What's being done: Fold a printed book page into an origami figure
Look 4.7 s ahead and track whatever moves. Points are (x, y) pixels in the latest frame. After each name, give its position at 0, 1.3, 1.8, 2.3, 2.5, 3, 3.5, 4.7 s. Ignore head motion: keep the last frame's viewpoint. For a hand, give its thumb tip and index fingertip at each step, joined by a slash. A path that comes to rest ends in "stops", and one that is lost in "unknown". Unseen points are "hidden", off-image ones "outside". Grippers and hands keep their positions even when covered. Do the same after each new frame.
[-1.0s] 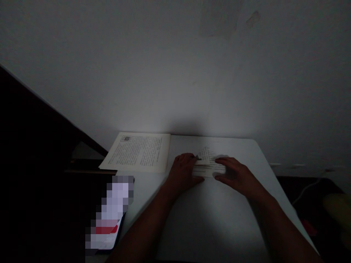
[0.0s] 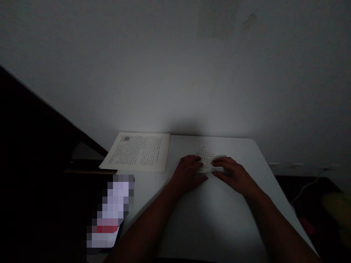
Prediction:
left hand: (206, 179)/(205, 166) (198, 166)/(195, 166) (198, 164)/(195, 160) (197, 164)/(195, 160) (199, 168)/(196, 160) (191, 158)/(190, 157) (198, 168)/(196, 166) (197, 167)/(193, 160)
right hand: (216, 173)/(212, 166) (220, 168)/(219, 167) (217, 165)/(218, 164) (217, 165)/(218, 164) (218, 167)/(219, 164) (222, 170)/(222, 169) (208, 173)/(204, 166) (204, 174)/(200, 168)

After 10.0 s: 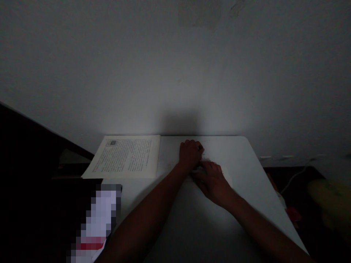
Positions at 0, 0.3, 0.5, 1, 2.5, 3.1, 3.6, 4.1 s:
folded printed book page: (203, 169) (194, 172) (193, 172) (196, 180) (191, 180) stops
left hand: (203, 150)/(200, 150) (190, 150)/(189, 150) (182, 159)/(182, 161) (187, 172)/(189, 168) (189, 172)/(187, 161) (189, 172)/(187, 160) (189, 172)/(188, 162) (193, 176)/(188, 162)
right hand: (195, 180)/(190, 177) (188, 186)/(182, 182) (185, 186)/(180, 182) (193, 170)/(189, 165) (202, 170)/(199, 167) (200, 185)/(198, 166) (195, 168)/(193, 166) (197, 180)/(194, 170)

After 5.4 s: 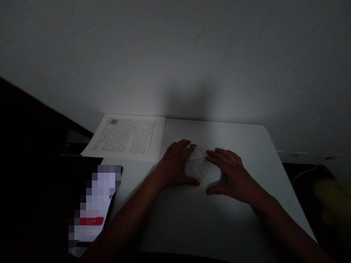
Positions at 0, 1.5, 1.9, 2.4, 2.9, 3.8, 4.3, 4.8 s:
right hand: (209, 191)/(207, 158) (208, 186)/(206, 158) (204, 182)/(204, 157) (199, 178)/(203, 153) (212, 178)/(207, 158) (203, 179)/(201, 158) (201, 178)/(202, 158) (209, 176)/(205, 161)

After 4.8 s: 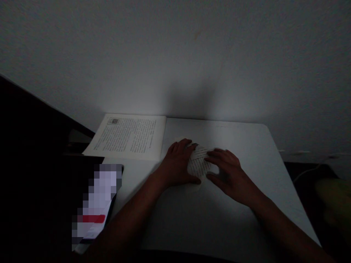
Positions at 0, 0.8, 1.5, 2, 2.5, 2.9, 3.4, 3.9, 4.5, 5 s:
folded printed book page: (198, 164) (198, 164) (197, 165) (198, 164) (197, 165) (197, 165) (198, 165) (198, 165) (199, 160) (205, 162)
left hand: (200, 185)/(198, 146) (201, 187)/(199, 147) (202, 185)/(198, 146) (203, 180)/(197, 147) (202, 179)/(197, 147) (201, 179)/(198, 147) (202, 179)/(198, 147) (202, 179)/(198, 147) (198, 172)/(201, 158) (196, 163)/(203, 160)
right hand: (210, 175)/(205, 160) (208, 175)/(205, 163) (204, 179)/(205, 165) (203, 180)/(204, 165) (203, 185)/(205, 164) (209, 174)/(206, 166) (208, 177)/(205, 168) (202, 191)/(202, 165) (214, 169)/(213, 163) (217, 167)/(214, 161)

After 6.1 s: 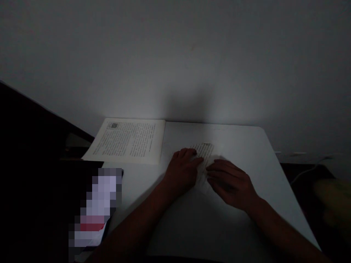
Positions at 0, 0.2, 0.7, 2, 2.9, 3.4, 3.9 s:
folded printed book page: (204, 164) (206, 166) (207, 169) (209, 172) (208, 174) (198, 170) (199, 172)
left hand: (195, 168)/(204, 159) (198, 170)/(204, 166) (197, 171)/(202, 170) (197, 171)/(202, 171) (198, 171)/(203, 171) (196, 167)/(202, 171) (195, 168)/(199, 171)
right hand: (211, 182)/(207, 177) (217, 170)/(215, 164) (216, 163)/(214, 160) (207, 150)/(210, 152) (215, 165)/(217, 162) (206, 163)/(208, 159) (200, 156)/(205, 154)

